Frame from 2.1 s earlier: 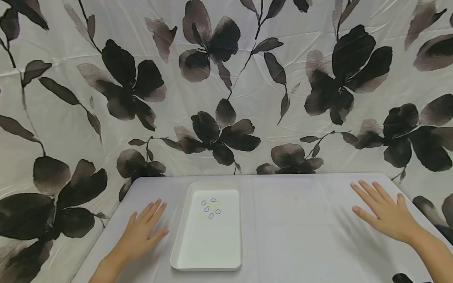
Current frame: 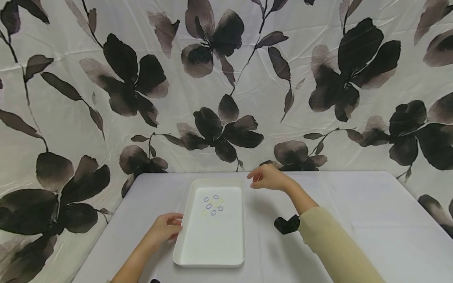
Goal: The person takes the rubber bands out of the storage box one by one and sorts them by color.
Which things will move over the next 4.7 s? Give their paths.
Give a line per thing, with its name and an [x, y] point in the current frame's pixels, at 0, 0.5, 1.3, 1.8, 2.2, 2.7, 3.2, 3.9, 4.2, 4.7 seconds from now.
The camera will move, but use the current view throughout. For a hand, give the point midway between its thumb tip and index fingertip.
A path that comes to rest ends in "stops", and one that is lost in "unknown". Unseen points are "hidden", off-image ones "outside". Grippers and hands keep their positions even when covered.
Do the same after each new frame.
blue rubber band: [220, 208] [220, 208] [220, 208] [220, 209] [220, 209] [219, 208] [218, 207] [219, 200] [225, 196] [237, 195]
right hand: [243, 183] [229, 193] [215, 203] [215, 207] [215, 210] [213, 209] [212, 206] [213, 199] [219, 195] [230, 194]

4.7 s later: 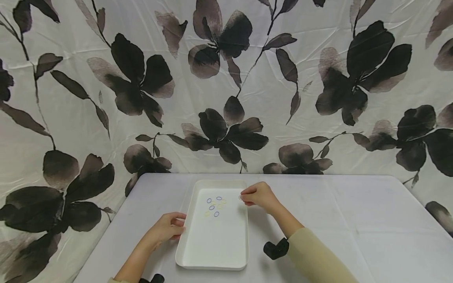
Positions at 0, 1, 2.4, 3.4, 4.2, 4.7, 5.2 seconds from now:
blue rubber band: [241, 197] [265, 203] stops
right hand: [234, 196] [257, 201] [259, 202] [244, 188] [226, 189] [218, 196] [220, 199]

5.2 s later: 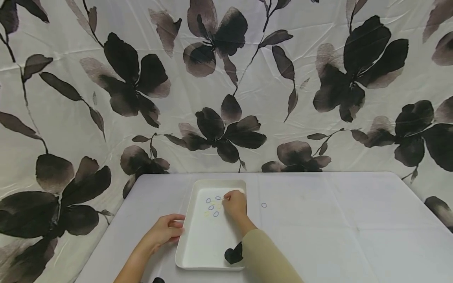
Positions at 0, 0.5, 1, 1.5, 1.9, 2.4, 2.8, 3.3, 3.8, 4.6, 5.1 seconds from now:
yellow rubber band: [223, 203] [223, 204] [224, 204] [223, 203] [222, 199] [225, 198] [229, 198] [237, 198] [246, 199] [255, 206] [260, 213]
right hand: [218, 198] [219, 202] [221, 203] [218, 202] [216, 197] [219, 195] [223, 195] [230, 194] [239, 197] [247, 204] [252, 210]

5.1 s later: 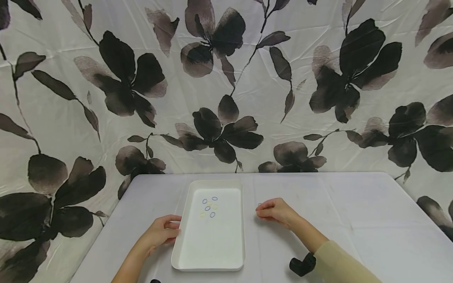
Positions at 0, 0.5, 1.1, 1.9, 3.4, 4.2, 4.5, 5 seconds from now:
right hand: [249, 210] [252, 216] [254, 216] [251, 200] [225, 193] [214, 200] [210, 202] [210, 208]

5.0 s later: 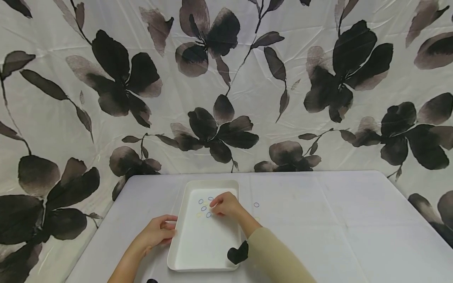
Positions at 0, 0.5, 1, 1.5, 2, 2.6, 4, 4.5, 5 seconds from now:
blue rubber band: [208, 215] [208, 215] [209, 215] [212, 215] [212, 211] [214, 209] [234, 205] [245, 203] [251, 200]
right hand: [206, 209] [203, 211] [203, 213] [206, 212] [207, 209] [208, 208] [228, 203] [238, 200] [245, 198]

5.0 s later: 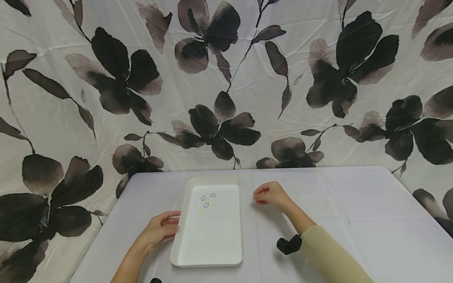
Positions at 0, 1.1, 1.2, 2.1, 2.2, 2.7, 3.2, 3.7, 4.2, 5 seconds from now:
blue rubber band: [253, 197] [266, 200] stops
right hand: [247, 195] [260, 197] [260, 197] [261, 199] [262, 198] [260, 192] [249, 185] [235, 188] [227, 187] [210, 196]

